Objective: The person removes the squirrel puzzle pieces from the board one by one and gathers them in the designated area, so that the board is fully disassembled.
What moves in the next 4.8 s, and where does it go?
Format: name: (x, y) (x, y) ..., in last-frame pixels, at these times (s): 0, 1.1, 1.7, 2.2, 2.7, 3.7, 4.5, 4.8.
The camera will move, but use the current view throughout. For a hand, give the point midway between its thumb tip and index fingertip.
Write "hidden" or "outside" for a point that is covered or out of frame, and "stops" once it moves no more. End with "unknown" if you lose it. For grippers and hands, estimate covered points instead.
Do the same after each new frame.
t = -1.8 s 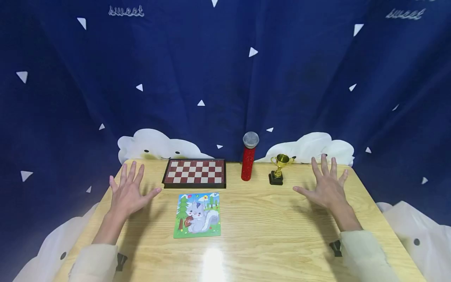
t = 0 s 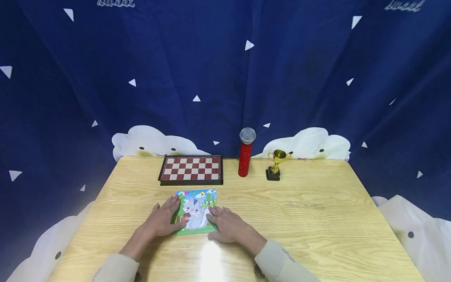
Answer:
squirrel puzzle board: (196, 211) (224, 214) (230, 216) stops
puzzle piece with sun and small trees: (208, 198) (236, 201) (243, 203) (242, 202) (242, 203) (242, 201) (274, 200) (287, 201)
puzzle piece with sky and squirrel ears: (196, 197) (224, 200) (231, 202) stops
puzzle piece with green treetop: (183, 198) (212, 201) (219, 202) stops
puzzle piece with squirrel tail: (207, 211) (235, 214) (242, 217) stops
puzzle piece with squirrel face: (195, 211) (224, 214) (230, 216) hidden hidden hidden hidden hidden
left hand: (185, 211) (212, 215) (221, 216) (239, 223) unknown
right hand: (209, 225) (239, 228) (245, 223) (245, 202) (244, 203) (245, 197) (277, 194) (291, 195)

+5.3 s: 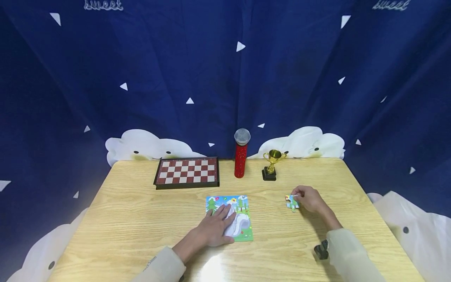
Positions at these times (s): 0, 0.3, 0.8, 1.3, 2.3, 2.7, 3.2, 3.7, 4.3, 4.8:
puzzle piece with sky and squirrel ears: (228, 202) (228, 202) (228, 202) (228, 202) (227, 203) (228, 202) (233, 202) (255, 198) (273, 200) (276, 201)
right hand: (295, 195) (296, 195) (292, 194) (257, 193) (234, 200) (234, 199) (240, 197) (262, 193) (280, 196) (283, 196)

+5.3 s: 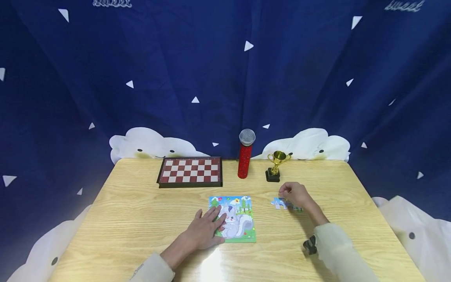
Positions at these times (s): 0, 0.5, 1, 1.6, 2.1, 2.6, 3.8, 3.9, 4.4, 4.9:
puzzle piece with green treetop: (217, 203) (217, 203) (217, 203) (217, 204) (217, 204) (219, 203) (261, 201) (263, 201) stops
right hand: (282, 193) (253, 195) (229, 200) (223, 201) (224, 199) (227, 197) (269, 195) (269, 196) (270, 198) (261, 199)

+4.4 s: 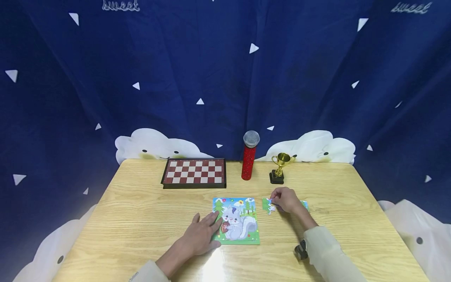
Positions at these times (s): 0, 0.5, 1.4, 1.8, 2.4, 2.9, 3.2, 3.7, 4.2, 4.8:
puzzle piece with squirrel tail: (248, 221) (248, 221) (248, 221) (247, 221) (247, 221) (248, 221) (248, 220) (256, 216) (281, 216) (305, 224)
left hand: (224, 230) (226, 229) (238, 239) (238, 240) unknown
right hand: (274, 199) (265, 200) (248, 214) (247, 214) (248, 212) (248, 212) (248, 213) (257, 208) (284, 208) (307, 216)

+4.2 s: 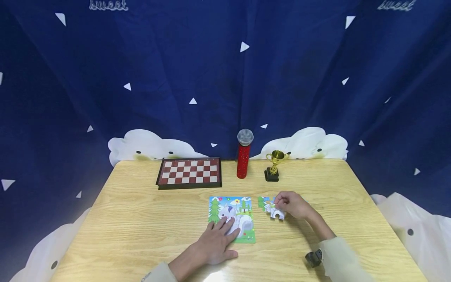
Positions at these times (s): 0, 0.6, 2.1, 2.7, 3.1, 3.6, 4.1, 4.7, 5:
puzzle piece with squirrel tail: (276, 213) (300, 220) stops
puzzle piece with squirrel face: (231, 218) (231, 218) (231, 218) (231, 218) (231, 218) (230, 216) (238, 215) (270, 212) (280, 217)
right hand: (279, 204) (302, 212) (255, 204) (236, 209) (234, 210) (234, 207) (242, 203) (275, 201) (284, 205)

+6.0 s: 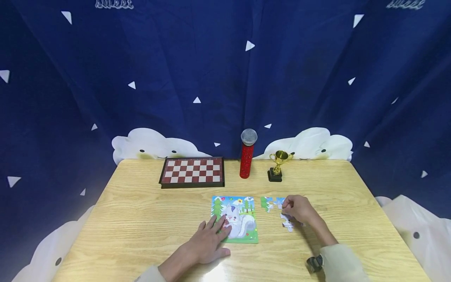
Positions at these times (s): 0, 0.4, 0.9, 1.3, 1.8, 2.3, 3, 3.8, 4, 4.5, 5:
puzzle piece with tree and acorn: (219, 216) (219, 216) (219, 216) (219, 216) (220, 217) (220, 216) (227, 216) (264, 217) (268, 219) stops
left hand: (233, 238) (231, 244) (229, 248) stops
right hand: (285, 209) (259, 208) (233, 207) (228, 212) (228, 212) (228, 211) (237, 209) (273, 211) (274, 213) (276, 214) (268, 215)

